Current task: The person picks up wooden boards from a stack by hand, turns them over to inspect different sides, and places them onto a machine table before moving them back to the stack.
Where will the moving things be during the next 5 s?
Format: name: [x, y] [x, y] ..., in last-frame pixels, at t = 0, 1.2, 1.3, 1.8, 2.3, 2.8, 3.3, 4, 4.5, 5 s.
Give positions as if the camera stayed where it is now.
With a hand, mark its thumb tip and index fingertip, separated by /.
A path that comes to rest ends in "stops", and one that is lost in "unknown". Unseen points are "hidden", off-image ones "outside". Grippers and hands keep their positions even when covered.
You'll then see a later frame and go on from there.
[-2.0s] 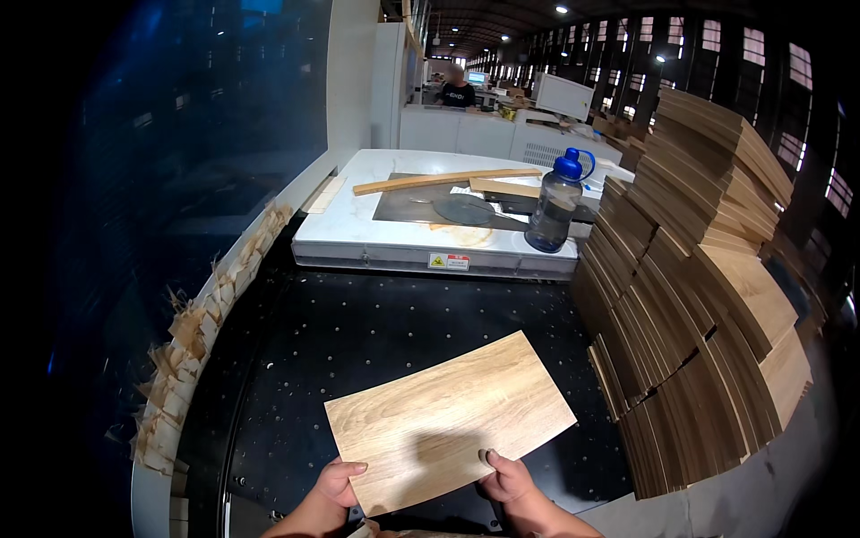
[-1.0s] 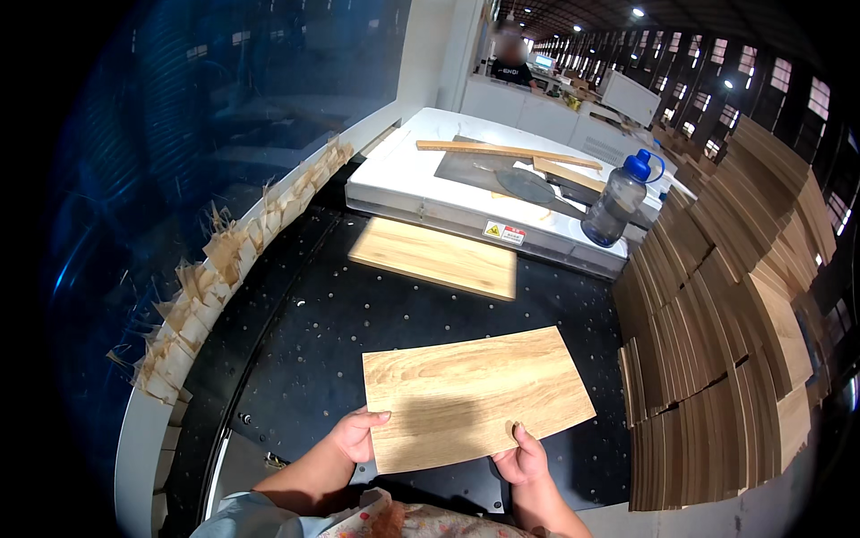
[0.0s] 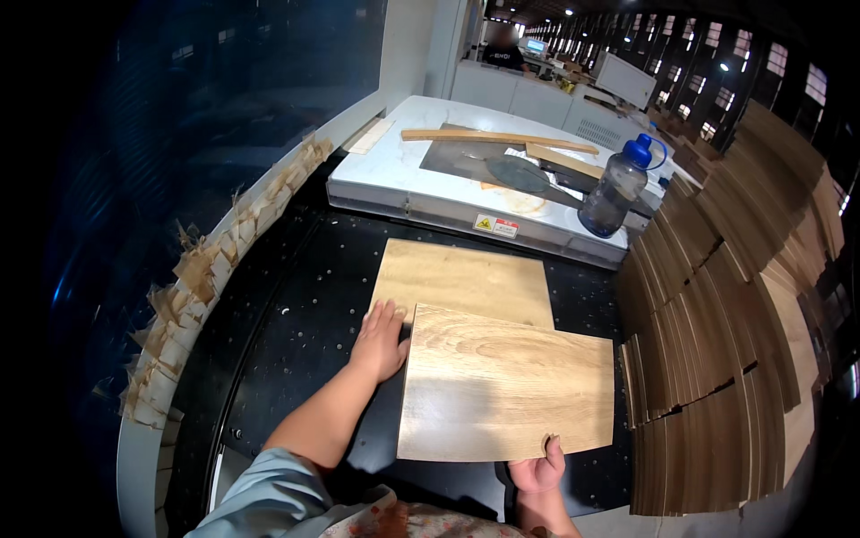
light oak wooden board: [508, 386] [423, 286] [423, 286] [428, 287] [397, 260] [356, 243] [356, 237] stops
light oak wooden board with drilled holes: [464, 289] [413, 423] [445, 420] stops
left hand: [407, 342]/[400, 312] [352, 471]/[355, 462] [361, 449]/[366, 434] [482, 347]/[484, 313] [436, 307]/[439, 278] [383, 279]/[388, 255] [434, 281]/[416, 256] [426, 280]/[417, 256] [430, 282]/[417, 257] [399, 277]/[388, 254]
right hand: [558, 438]/[541, 407] [513, 363]/[503, 354] [577, 408]/[578, 400] [550, 499]/[559, 485] [549, 503]/[560, 486] [551, 507]/[561, 489] [549, 504]/[561, 486] [546, 503]/[560, 485] [549, 502]/[561, 486] [541, 496]/[552, 481]

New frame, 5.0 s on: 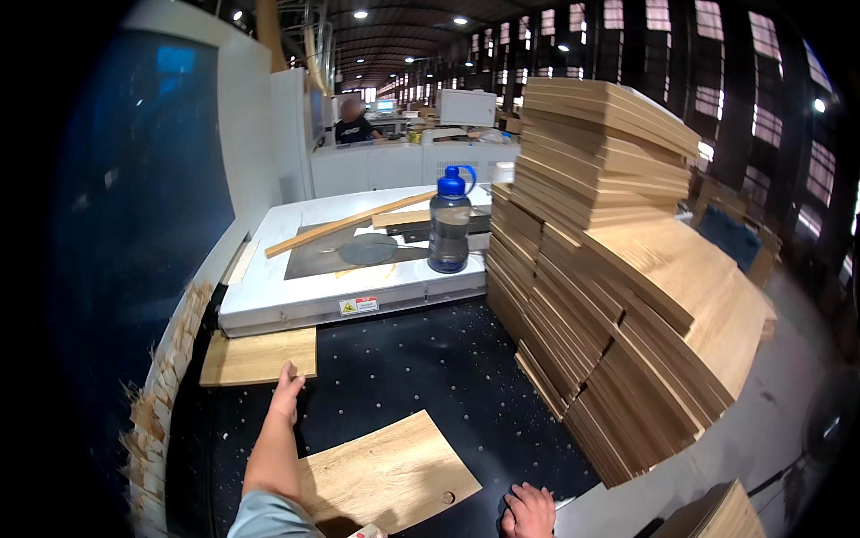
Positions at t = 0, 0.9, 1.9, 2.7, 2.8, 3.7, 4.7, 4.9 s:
light oak wooden board with a knot: [648, 258] [648, 258] [629, 317] [440, 431] [427, 441] [426, 464] [435, 450] [436, 449]
left hand: [305, 378]/[292, 362] [385, 472]/[367, 443] [458, 468]/[457, 423] [342, 476]/[371, 443] [342, 479]/[366, 445] [354, 509]/[369, 479] [331, 499]/[353, 464] [330, 496]/[354, 464]
right hand: [511, 512]/[512, 496] [583, 415]/[588, 396] [598, 418]/[607, 384] [560, 451]/[529, 417] [541, 445]/[516, 414] [491, 490]/[477, 461] [465, 498]/[455, 472] [459, 501]/[451, 474]

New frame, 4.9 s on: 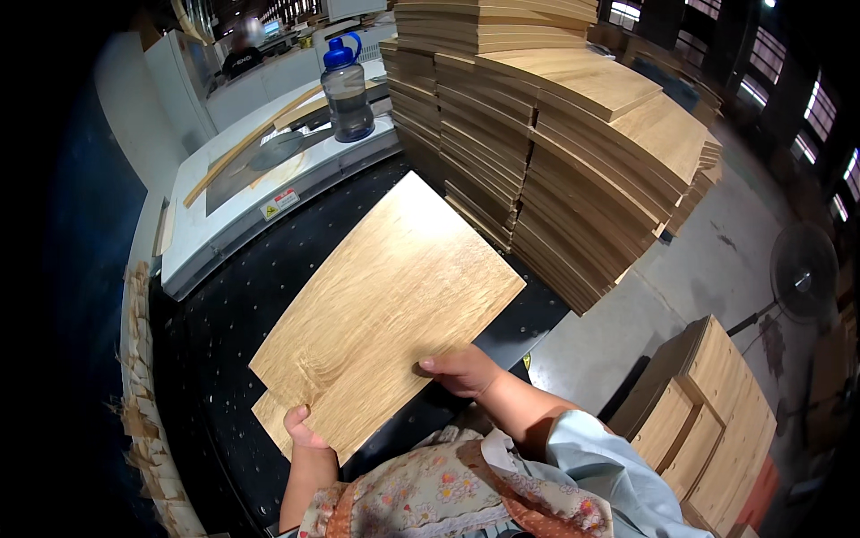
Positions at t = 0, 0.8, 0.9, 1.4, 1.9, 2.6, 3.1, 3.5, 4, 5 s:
light oak wooden board with a knot: [383, 313] [365, 286] [335, 286] [216, 335] [220, 341] [208, 341] [217, 330] [228, 328] [241, 320] [243, 295]
left hand: [307, 408]/[318, 364] [281, 369]/[289, 348] [280, 359]/[289, 345] [336, 360]/[379, 348] [347, 364]/[393, 354] [297, 347]/[358, 343] [295, 331]/[363, 325] [296, 332]/[360, 326] [307, 327]/[367, 313] [363, 322]/[403, 296]
right hand: [423, 361]/[407, 336] [379, 383]/[373, 338] [349, 415]/[328, 347] [326, 424]/[292, 347] [334, 420]/[293, 361] [393, 308]/[385, 267] [402, 317]/[394, 280] [386, 330]/[375, 288] [383, 342]/[370, 300] [413, 341]/[402, 299]

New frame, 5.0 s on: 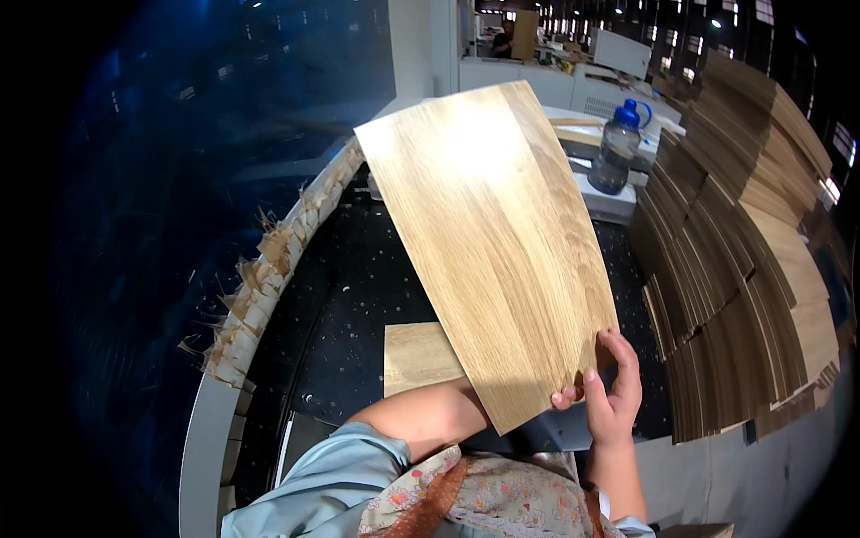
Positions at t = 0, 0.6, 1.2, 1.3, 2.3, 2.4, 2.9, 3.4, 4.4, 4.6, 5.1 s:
light oak wooden board with a knot: [497, 249] [538, 265] [552, 294] [554, 297] [516, 330] [516, 328] [519, 326] [524, 330] [528, 320] [526, 317] [538, 316]
left hand: [570, 337]/[600, 338] [532, 315]/[550, 315] [408, 304]/[418, 293] [407, 304]/[417, 293] [421, 306]/[446, 303] [422, 303]/[447, 301] [434, 300]/[458, 292] [428, 320]/[454, 306] [390, 315]/[424, 305] [385, 312]/[419, 304] unknown
right hand: [592, 374]/[607, 340] [545, 367]/[596, 284] [573, 360]/[573, 329] [574, 363]/[573, 327] [568, 361]/[555, 336] [569, 360]/[552, 338] [568, 363]/[553, 340] [567, 370]/[555, 344] [527, 380]/[524, 351] [523, 381]/[518, 352] [512, 391]/[511, 359]

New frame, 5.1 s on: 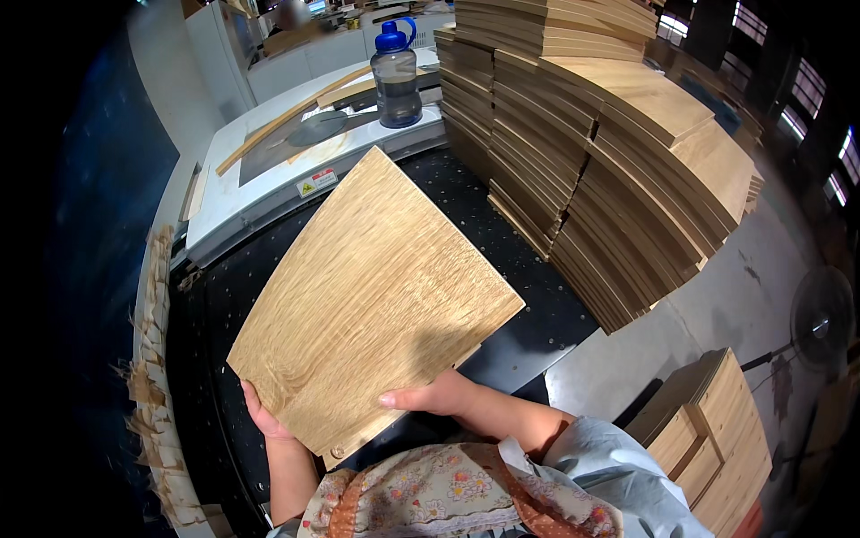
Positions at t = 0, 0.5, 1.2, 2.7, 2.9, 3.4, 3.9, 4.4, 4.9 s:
light oak wooden board: hidden hidden hidden [179, 311] [179, 311] [319, 225] [319, 251] [352, 385] [377, 381]
light oak wooden board with a knot: [365, 307] [365, 290] [342, 254] [352, 319] [363, 309] [429, 294] [418, 285] [363, 283] [340, 338]
right hand: [382, 398]/[369, 362] [377, 384]/[370, 346] [363, 371]/[348, 336] [430, 321]/[409, 293] [435, 322]/[415, 298] [482, 314]/[471, 291] [480, 305]/[467, 279] [424, 295]/[408, 274] [441, 303]/[411, 280]

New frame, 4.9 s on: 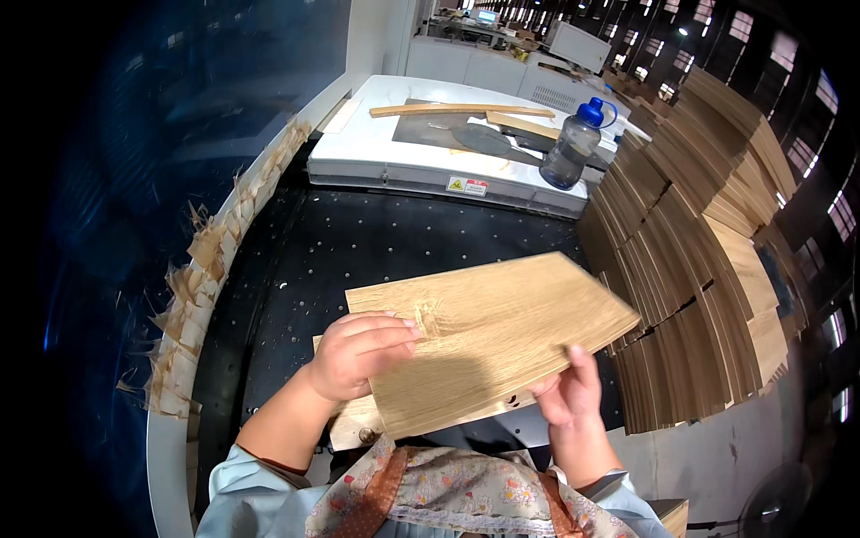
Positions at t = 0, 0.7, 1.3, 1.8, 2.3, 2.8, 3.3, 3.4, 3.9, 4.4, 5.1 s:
light oak wooden board with a knot: [484, 336] [490, 272] [490, 264] [468, 269] [397, 245] [376, 242] [346, 218] [343, 215] stops
left hand: [396, 358]/[411, 339] [371, 262]/[386, 251] [343, 235]/[386, 227] [360, 324]/[361, 306] [362, 353]/[344, 313] [412, 286]/[413, 253] [371, 252]/[372, 220] [362, 248]/[362, 216] [396, 249]/[382, 221] unknown
right hand: [575, 350]/[548, 321] [571, 340]/[559, 303] [572, 329]/[560, 296] [508, 307]/[507, 294] [420, 269]/[417, 267] [577, 358]/[580, 352] [573, 408]/[581, 397] stops

